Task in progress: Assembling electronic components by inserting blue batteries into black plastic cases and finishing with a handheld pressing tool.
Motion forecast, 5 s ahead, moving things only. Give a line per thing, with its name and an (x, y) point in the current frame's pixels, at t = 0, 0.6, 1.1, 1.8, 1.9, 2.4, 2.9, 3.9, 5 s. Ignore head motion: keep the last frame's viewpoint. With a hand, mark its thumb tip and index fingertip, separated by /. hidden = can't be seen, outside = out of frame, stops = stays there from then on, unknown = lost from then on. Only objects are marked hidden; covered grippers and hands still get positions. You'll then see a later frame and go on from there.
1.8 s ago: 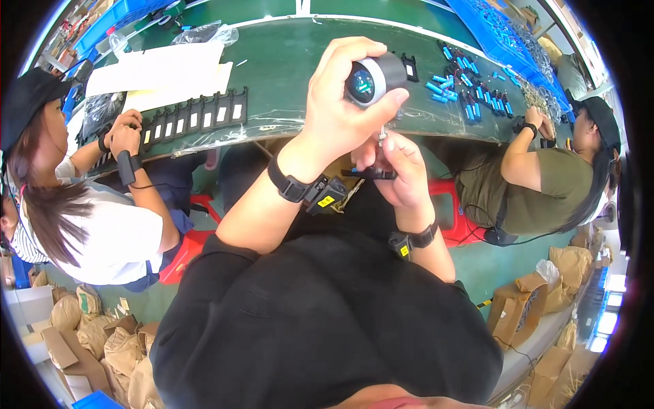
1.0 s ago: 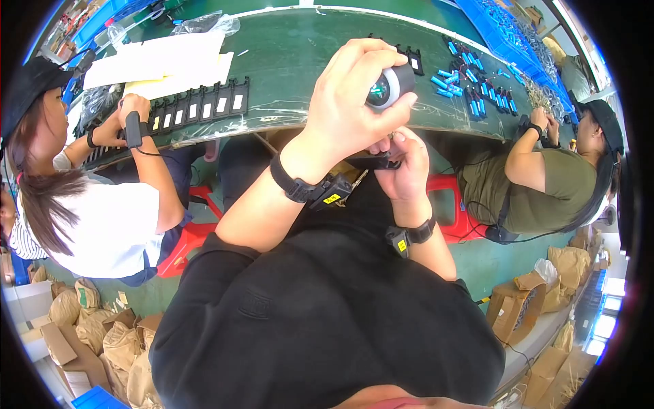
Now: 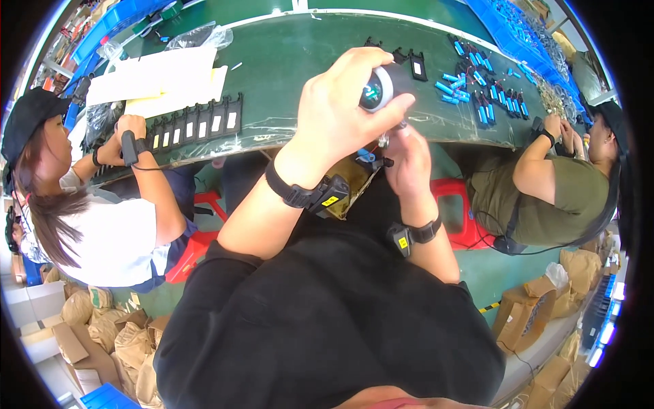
round display head with attached black case: (382, 89) outside outside outside stops
blue battery with wire lead: hidden hidden hidden (452, 77) (443, 78) (454, 83) (404, 53) (400, 60) (421, 81)
left hand: (400, 97)/(391, 58) outside outside (419, 85)/(423, 75) (420, 82)/(423, 73) (426, 80)/(427, 65) (395, 42)/(403, 44) (413, 63)/(423, 58) (416, 75)/(422, 84)
right hand: (404, 125)/(378, 112) (406, 108)/(407, 108) (434, 105)/(438, 98) (446, 86)/(446, 78) (449, 83)/(449, 76) (473, 69)/(468, 64) (466, 91)/(464, 78) (472, 75)/(470, 72) (421, 92)/(425, 63)

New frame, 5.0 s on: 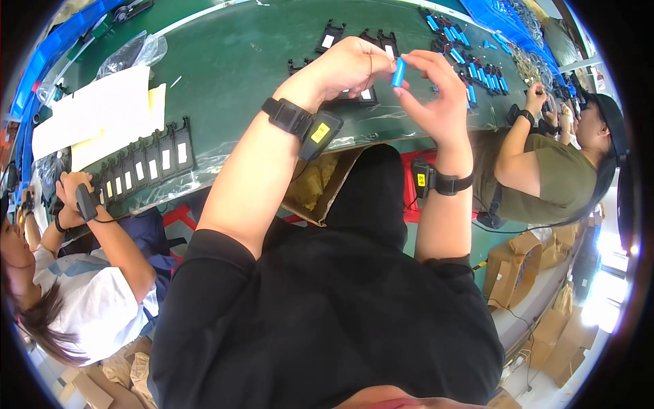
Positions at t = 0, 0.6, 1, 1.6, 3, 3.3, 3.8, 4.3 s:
blue battery with wire lead: (399, 72) (387, 70) (377, 88) (370, 96) hidden hidden hidden hidden
blue battery with wire lead: hidden hidden hidden hidden (370, 60) (374, 67) (398, 66) (381, 65)
left hand: (392, 64)/(399, 73) (381, 51)/(382, 55) (372, 63)/(370, 61) (370, 71)/(365, 70) (376, 47)/(387, 39) (376, 53)/(393, 42) (387, 59)/(397, 43) (387, 68)/(387, 60)
right hand: (400, 85)/(406, 52) (385, 83)/(387, 64) (381, 93)/(378, 75) (377, 101)/(371, 85) (476, 85)/(479, 75) (375, 80)/(379, 48) (414, 55)/(393, 60) (386, 72)/(387, 52)

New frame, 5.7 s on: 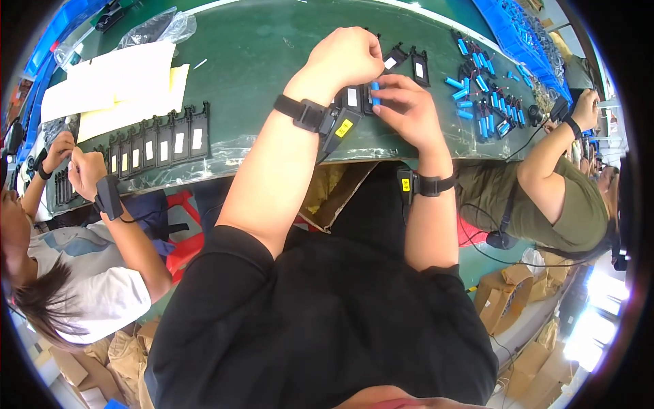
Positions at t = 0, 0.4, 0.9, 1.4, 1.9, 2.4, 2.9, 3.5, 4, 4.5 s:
black plastic case with white pad: (371, 100) (374, 101) (489, 121) hidden hidden hidden hidden hidden hidden hidden
blue battery with wire lead: (375, 94) (374, 96) (489, 117) hidden hidden hidden hidden hidden hidden hidden
blue battery with wire lead: hidden hidden hidden (461, 95) (458, 95) (440, 97) (433, 91) (441, 102) (420, 111) (411, 107)
blue battery with wire lead: hidden hidden hidden hidden (459, 94) (451, 102) (437, 115) (426, 116) (421, 110) (379, 75)
left hand: (370, 62)/(375, 63) (370, 63)/(372, 63) (378, 60)/(375, 59) (379, 58)/(378, 59) (377, 62)/(374, 62) (401, 71)/(408, 63) (423, 100)/(432, 89) (421, 102)/(429, 90) (414, 88)/(418, 82) (395, 72)/(397, 62)
right hand: (376, 110)/(373, 93) (370, 115)/(370, 95) (481, 113)/(490, 107) (467, 105)/(471, 91) (475, 86)/(478, 84) (455, 73)/(457, 68) (457, 65)/(459, 63) (462, 72)/(461, 67) (440, 80)/(438, 78) (418, 87)/(421, 78)

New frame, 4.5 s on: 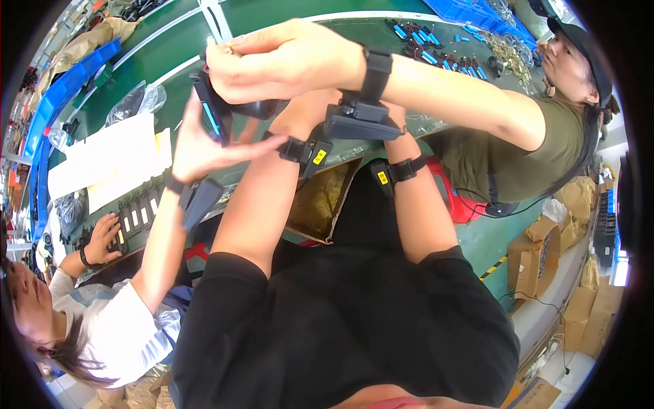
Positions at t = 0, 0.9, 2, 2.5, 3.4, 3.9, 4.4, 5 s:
black plastic case with white pad: (295, 121) (295, 121) (295, 121) (295, 121) (292, 119) (429, 79) hidden hidden
blue battery with wire lead: (354, 104) (339, 106) (317, 91) (304, 105) (298, 116) (433, 76) hidden hidden
blue battery with wire lead: (303, 91) (232, 81) (227, 93) (227, 93) (227, 93) hidden hidden (298, 84)
blue battery with wire lead: hidden hidden (222, 106) (222, 106) (222, 106) hidden hidden (269, 90)
left hand: (320, 81)/(319, 73) (224, 66)/(223, 62) (313, 92)/(308, 97) (285, 83)/(285, 92) (268, 87)/(267, 89) (246, 98)/(245, 87) (246, 73)/(252, 69) (268, 69)/(275, 66)
right hand: (358, 83)/(357, 74) (329, 79)/(336, 79) (318, 103)/(315, 82) (313, 116)/(302, 102) (304, 134)/(297, 119) (422, 75)/(426, 68) (352, 67)/(352, 51) (288, 88)/(283, 85)

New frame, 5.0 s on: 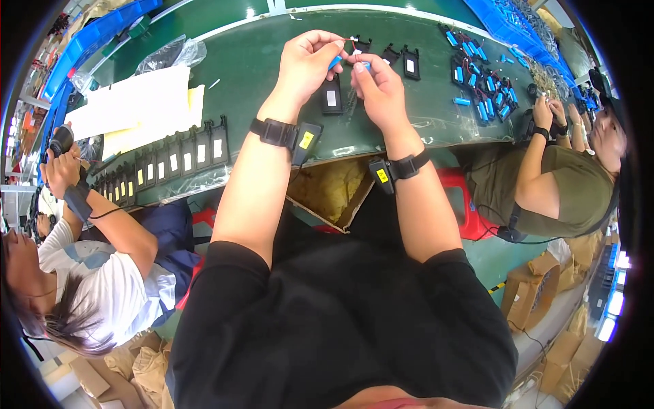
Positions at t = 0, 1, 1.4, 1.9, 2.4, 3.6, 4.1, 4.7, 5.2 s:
blue battery with wire lead: (365, 65) (382, 75) (383, 75) (385, 76) (373, 68) (348, 69) (344, 71) (335, 93) (331, 97)
blue battery with wire lead: (334, 62) (338, 79) (340, 89) (345, 83) hidden hidden hidden hidden hidden
left hand: (338, 42)/(344, 41) (353, 59)/(356, 60) (357, 68)/(363, 67) (356, 63)/(360, 65) (349, 53)/(351, 51) (346, 54)/(344, 53) (340, 49)/(340, 49) (328, 58)/(329, 61) (323, 62)/(323, 62)
right hand: (352, 67)/(346, 63) (362, 66)/(361, 69) (373, 64)/(371, 68) (365, 69)/(364, 75) (375, 63)/(371, 51) (344, 77)/(346, 55) (338, 84)/(342, 53) (341, 105)/(334, 93) (336, 114)/(328, 99)

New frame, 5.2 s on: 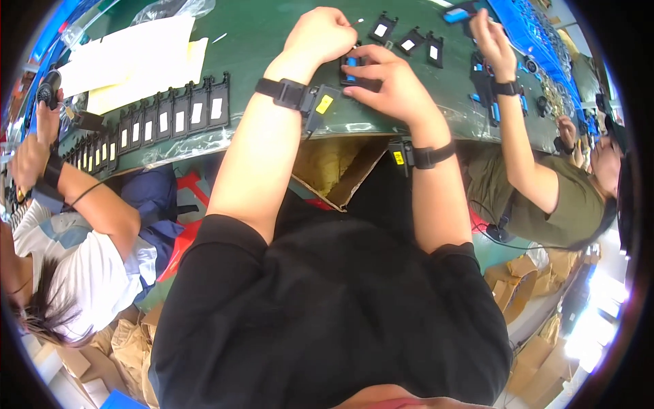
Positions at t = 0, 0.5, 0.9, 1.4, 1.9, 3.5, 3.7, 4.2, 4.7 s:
round display head with attached black case: (460, 12) (460, 12) (460, 12) (460, 12) (442, 84) (412, 131) (411, 131) (410, 130) outside
black plastic case with white pad: (353, 72) (387, 128) (512, 98) hidden hidden hidden hidden hidden hidden
blue battery with wire lead: (352, 69) (388, 135) hidden hidden hidden hidden hidden hidden hidden
left hand: (346, 30)/(344, 31) (361, 31)/(351, 32) (386, 56)/(380, 54) (385, 46)/(378, 50) (444, 106)/(430, 56) (419, 159)/(423, 98) (421, 162)/(423, 97) (419, 168)/(418, 99) (393, 5)/outside
right hand: (353, 87)/(346, 70) (386, 157)/(393, 136) (504, 89)/(509, 85) (515, 58)/(514, 46) (438, 95)/(460, 70) (414, 167)/(391, 160) (416, 167)/(393, 153) (413, 163)/(390, 148) (429, 103)/(426, 86)

